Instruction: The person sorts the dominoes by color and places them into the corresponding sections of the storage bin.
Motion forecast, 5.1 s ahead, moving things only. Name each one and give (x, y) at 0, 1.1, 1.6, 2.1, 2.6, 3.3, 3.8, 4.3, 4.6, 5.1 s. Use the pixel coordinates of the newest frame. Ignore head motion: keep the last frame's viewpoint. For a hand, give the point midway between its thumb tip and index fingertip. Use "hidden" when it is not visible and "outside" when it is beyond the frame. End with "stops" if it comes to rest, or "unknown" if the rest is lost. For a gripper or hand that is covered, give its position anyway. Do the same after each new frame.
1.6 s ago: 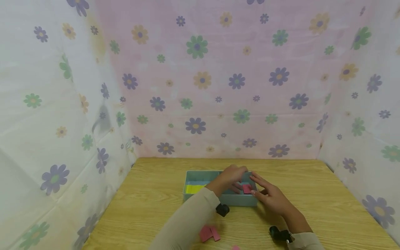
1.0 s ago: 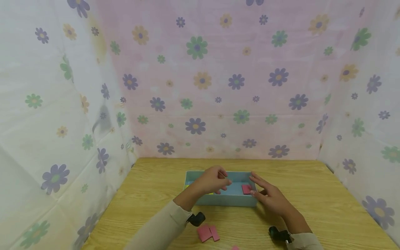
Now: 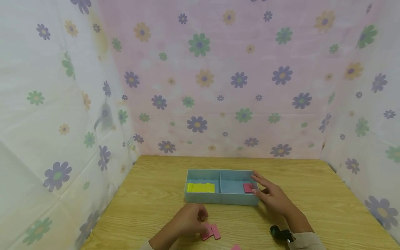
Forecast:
pink domino: (204, 234) (203, 227) (204, 221) (208, 220) (210, 220) (216, 209) (218, 198) (226, 186) (230, 182) (237, 179)
left hand: (211, 228) (205, 222) (210, 226) (214, 223) (214, 221) (220, 206) (222, 196) (229, 184) (235, 180) (241, 176)

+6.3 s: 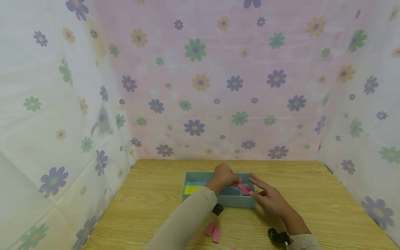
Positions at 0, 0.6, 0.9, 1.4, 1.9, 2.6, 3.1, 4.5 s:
left hand: (243, 183) (243, 183) (242, 183) (247, 179) (244, 179) (245, 175) (236, 177) (214, 226)

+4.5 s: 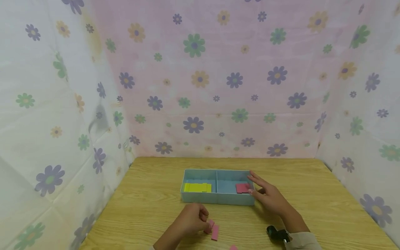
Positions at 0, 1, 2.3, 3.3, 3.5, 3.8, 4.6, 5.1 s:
pink domino: (210, 226) (215, 223) (218, 211) (220, 196) (221, 192) (223, 187) (230, 178) (232, 176)
pink domino: (215, 233) (219, 230) (222, 226) stops
left hand: (213, 224) (220, 222) (223, 212) (225, 194) (226, 191) (228, 185) (235, 176) (237, 174)

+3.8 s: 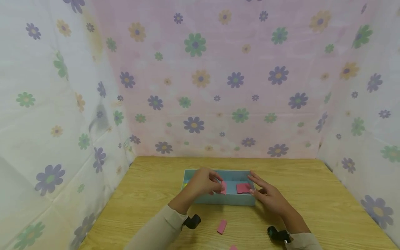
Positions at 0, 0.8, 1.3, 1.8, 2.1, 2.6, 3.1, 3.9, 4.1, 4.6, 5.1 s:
pink domino: (224, 187) (230, 179) (233, 176) (234, 176) (235, 181) (234, 183) (234, 184) (230, 187) (230, 187) (234, 188) (235, 189)
left hand: (229, 186) (235, 176) (237, 174) (239, 176) (239, 179) (238, 180) (238, 181) (240, 172) stops

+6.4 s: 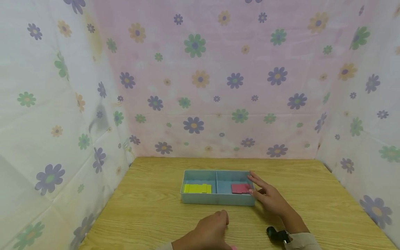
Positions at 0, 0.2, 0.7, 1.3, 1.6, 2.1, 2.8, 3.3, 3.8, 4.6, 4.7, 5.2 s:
pink domino: (221, 227) (221, 227) (221, 227) (223, 225) (225, 225) (225, 224) (228, 215) (227, 205) (225, 194) (226, 178) stops
pink domino: (234, 248) (234, 246) (229, 239) (229, 234) stops
left hand: (236, 240) (233, 238) (227, 227) (228, 233) (229, 232) (229, 229) (232, 216) (233, 205) (231, 191) (230, 177) stops

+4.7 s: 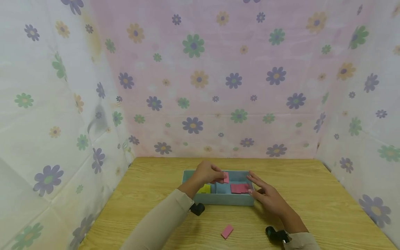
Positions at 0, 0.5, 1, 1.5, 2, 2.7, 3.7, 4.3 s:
pink domino: (226, 177) (226, 178) (227, 179) (227, 181) (228, 190) stops
left hand: (229, 177) (230, 177) (232, 179) (232, 180) (233, 179) (241, 172) (241, 173) (239, 177)

